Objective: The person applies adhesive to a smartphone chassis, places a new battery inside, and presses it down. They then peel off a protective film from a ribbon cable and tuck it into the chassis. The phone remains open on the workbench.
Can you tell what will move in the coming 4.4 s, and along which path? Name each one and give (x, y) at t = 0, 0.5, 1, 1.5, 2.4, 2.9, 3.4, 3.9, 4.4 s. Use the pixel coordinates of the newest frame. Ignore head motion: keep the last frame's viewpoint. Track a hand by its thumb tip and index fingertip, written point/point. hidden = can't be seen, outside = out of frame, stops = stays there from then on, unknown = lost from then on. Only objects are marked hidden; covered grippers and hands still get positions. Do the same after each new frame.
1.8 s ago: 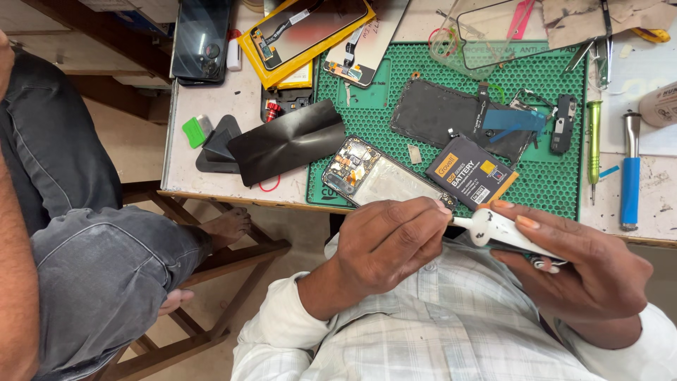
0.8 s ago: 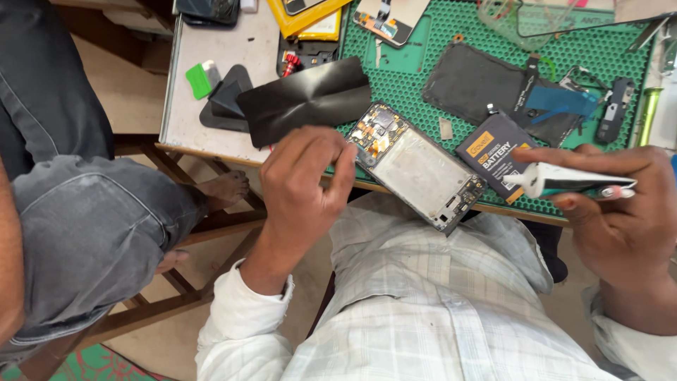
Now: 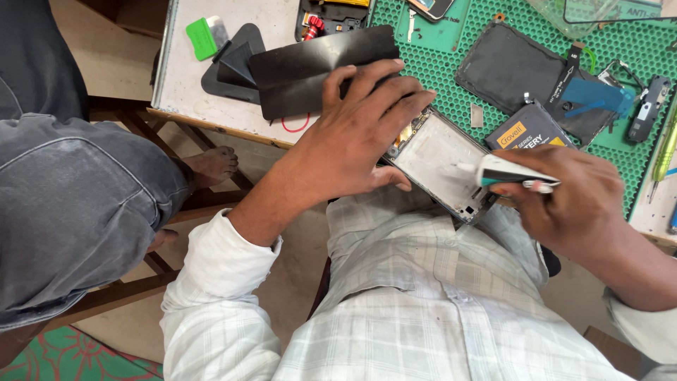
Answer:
white adhesive tube: (510, 173) (481, 167) (483, 155) (483, 158) (528, 177) (563, 142) (511, 110) (532, 131) (557, 148)
open smartphone chassis: (434, 157) (452, 142) (458, 132) (461, 125) (472, 137) (467, 142) (464, 143) (461, 144) (461, 148)
left hand: (402, 191)/(430, 95) (426, 191)/(438, 99) (431, 182)/(443, 88) (427, 169)/(440, 75) (430, 183)/(445, 86) (430, 185)/(446, 87) unknown
right hand: (493, 186)/(507, 153) (485, 178)/(488, 154) (490, 165)/(490, 145) (496, 173)/(490, 145) (523, 189)/(534, 168) (542, 152)/(555, 140) (495, 121)/(519, 104) (517, 139)/(538, 125) (543, 164)/(566, 142)

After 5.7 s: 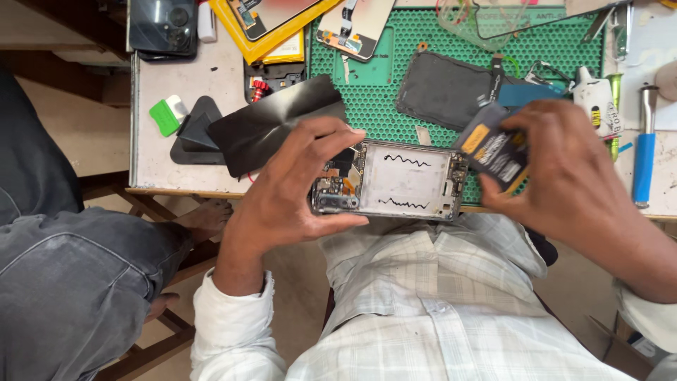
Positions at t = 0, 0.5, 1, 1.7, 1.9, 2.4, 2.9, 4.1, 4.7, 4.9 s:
open smartphone chassis: (389, 181) (404, 178) (409, 178) (415, 176) (415, 176) (415, 176) (415, 176) (409, 176) stops
black and orange Crovell battery: (495, 148) (562, 134) (485, 191) (438, 240) (439, 242) (435, 241) (439, 251) (370, 177) (343, 181) (343, 179)
left hand: (363, 225)/(356, 132) (386, 226)/(356, 121) (387, 214)/(357, 137) (421, 245)/(415, 234) (428, 246)/(419, 237) (428, 238)/(427, 226) (433, 243)/(426, 222) (387, 222)/(364, 151) stops
right hand: (488, 180)/(517, 118) (643, 132)/(548, 100) (490, 222)/(513, 147) (479, 268)/(454, 228) (480, 271)/(452, 231) (475, 269)/(454, 229) (479, 277)/(457, 231) (434, 213)/(411, 158) (419, 210)/(404, 156) (416, 215)/(404, 156)

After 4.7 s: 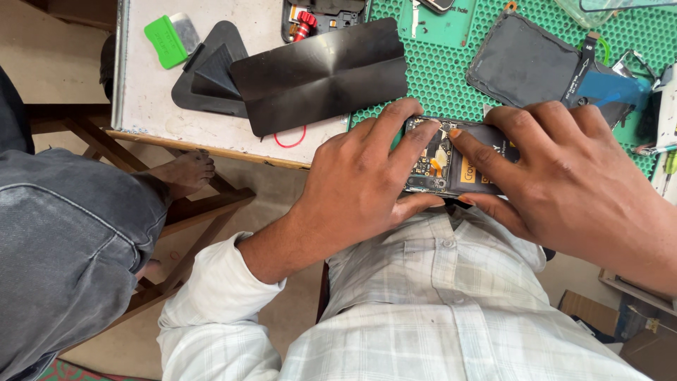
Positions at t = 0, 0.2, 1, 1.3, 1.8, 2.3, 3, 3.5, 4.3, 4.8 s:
open smartphone chassis: (468, 159) (467, 159) (467, 158) (466, 158) (468, 159) (467, 159) (474, 159) (508, 148) (501, 166) (527, 132)
black and orange Crovell battery: (484, 164) (484, 162) (484, 163) (483, 163) (483, 165) (484, 165) (487, 164) (549, 163) (525, 196) (541, 168)
left hand: (436, 207)/(430, 121) (438, 207)/(431, 122) (438, 207)/(431, 122) (438, 205)/(430, 121) (436, 208)/(434, 123) (435, 208)/(453, 129) (436, 205)/(453, 124) (490, 205)/(472, 118) (505, 199)/(514, 145) (529, 169)/(531, 145)
right hand: (469, 198)/(463, 134) (465, 203)/(464, 135) (471, 200)/(468, 138) (471, 200)/(466, 138) (468, 201)/(468, 138) (471, 200)/(477, 130) (467, 211)/(474, 141) (494, 189)/(539, 121) (546, 192)/(538, 168) (559, 175)/(562, 148)

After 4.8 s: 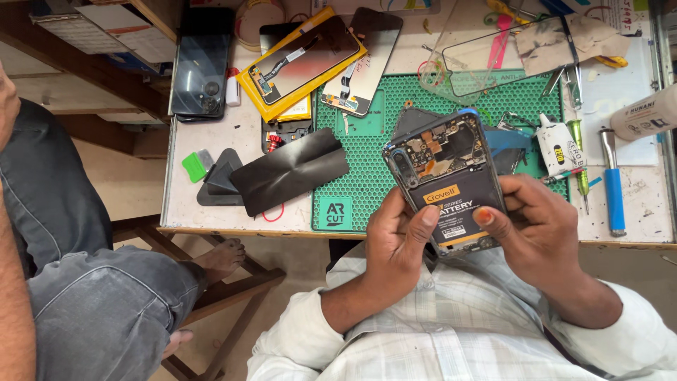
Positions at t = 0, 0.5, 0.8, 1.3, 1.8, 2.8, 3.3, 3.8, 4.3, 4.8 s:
open smartphone chassis: (446, 184) (446, 182) (435, 179) (421, 175) (420, 181) (419, 178) (378, 228) (374, 202) (399, 212) (409, 224)
black and orange Crovell battery: (457, 210) (451, 207) (441, 202) (436, 199) (440, 202) (438, 200) (395, 240) (393, 213) (413, 235) (422, 248)
black ribbon cable: (472, 137) (472, 137) (472, 137) (472, 137) (472, 137) (472, 137) (472, 137) (472, 137) (475, 147) (484, 143)
left hand: (431, 212)/(438, 194) (426, 205)/(427, 201) (415, 199)/(419, 194) (409, 204)/(408, 180) (415, 206)/(408, 177) (413, 205)/(404, 175) (374, 234)/(371, 208) (353, 207)/(349, 184) (409, 218)/(406, 192) (416, 227)/(417, 202)
right hand: (479, 212)/(481, 191) (478, 223)/(481, 187) (472, 226)/(483, 184) (476, 217)/(469, 197) (482, 215)/(473, 194) (486, 219)/(474, 196) (440, 250)/(430, 227) (489, 152)/(499, 131) (469, 138)/(487, 120) (472, 132)/(487, 118)

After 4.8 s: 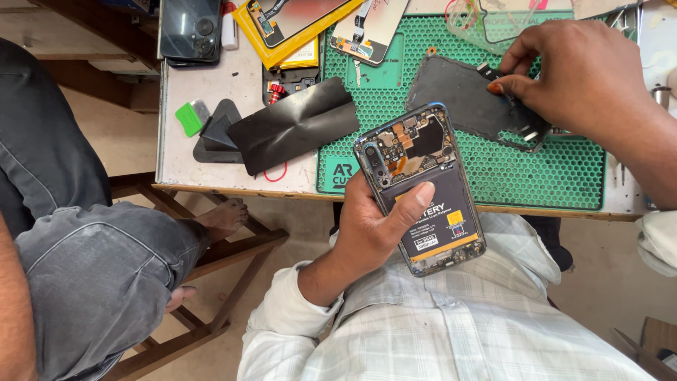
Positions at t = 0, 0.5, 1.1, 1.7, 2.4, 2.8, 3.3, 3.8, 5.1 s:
open smartphone chassis: (419, 189) (430, 190) (460, 222) (463, 227) (473, 238) (477, 240) (478, 243) (480, 246) (473, 271)
black and orange Crovell battery: (432, 216) (440, 215) (461, 251) (460, 256) (467, 266) (470, 268) (470, 270) (471, 273) (464, 291)
black ribbon cable: (510, 102) (542, 189) (478, 257) (489, 259) (497, 277) (496, 278) (497, 280) (498, 284) (493, 292)
left hand: (427, 193)/(429, 166) (441, 198)/(441, 168) (468, 226)/(474, 197) (475, 250)/(475, 208) (485, 261)/(484, 217) (492, 266)/(492, 224) (492, 270)/(489, 226) (494, 271)/(491, 226) (481, 245)/(489, 229)
right hand: (497, 89)/(516, 73) (551, 160)/(551, 151) (518, 262)/(492, 235) (505, 245)/(490, 239) (525, 244)/(498, 250) (520, 240)/(495, 240) (520, 235)/(499, 237) (521, 239)/(499, 244) (515, 258)/(499, 253)

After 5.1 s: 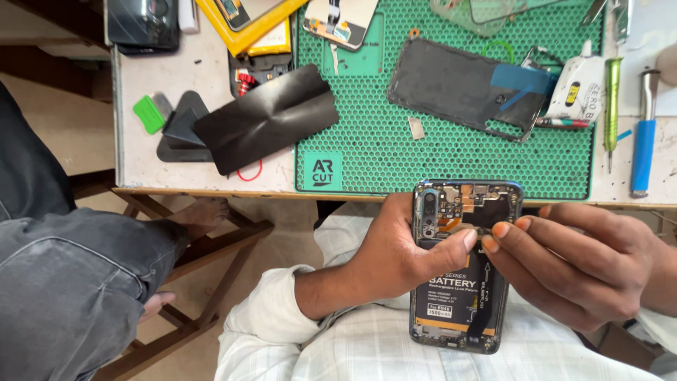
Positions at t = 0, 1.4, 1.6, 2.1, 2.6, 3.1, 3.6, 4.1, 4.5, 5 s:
open smartphone chassis: (463, 267) (428, 164) (422, 175) (411, 192) (463, 186) (487, 193) (497, 202) (499, 206) (479, 253) (481, 260)
black and orange Crovell battery: (455, 288) (444, 190) (441, 198) (429, 215) (480, 193) (503, 189) (506, 200) (505, 208) (482, 258) (478, 266)
black ribbon cable: (484, 288) (459, 162) (453, 176) (441, 196) (478, 174) (475, 185) (478, 201) (479, 208) (460, 239) hidden
left hand: (472, 240)/(478, 222) (391, 150)/(389, 132) (382, 164)/(375, 144) (371, 187)/(358, 154) (376, 194)/(388, 158) (433, 236)/(447, 212) (444, 250)/(462, 215) (445, 255)/(464, 213) (467, 256)/(469, 220) (471, 253)/(465, 232)
right hand: (505, 250)/(489, 246) (550, 209)/(518, 140) (509, 236)/(511, 154) (485, 241)/(494, 178) (543, 181)/(570, 122) (552, 141)/(566, 90) (546, 144)/(552, 101) (540, 150)/(549, 114) (505, 221)/(500, 192) (498, 247)/(493, 204)

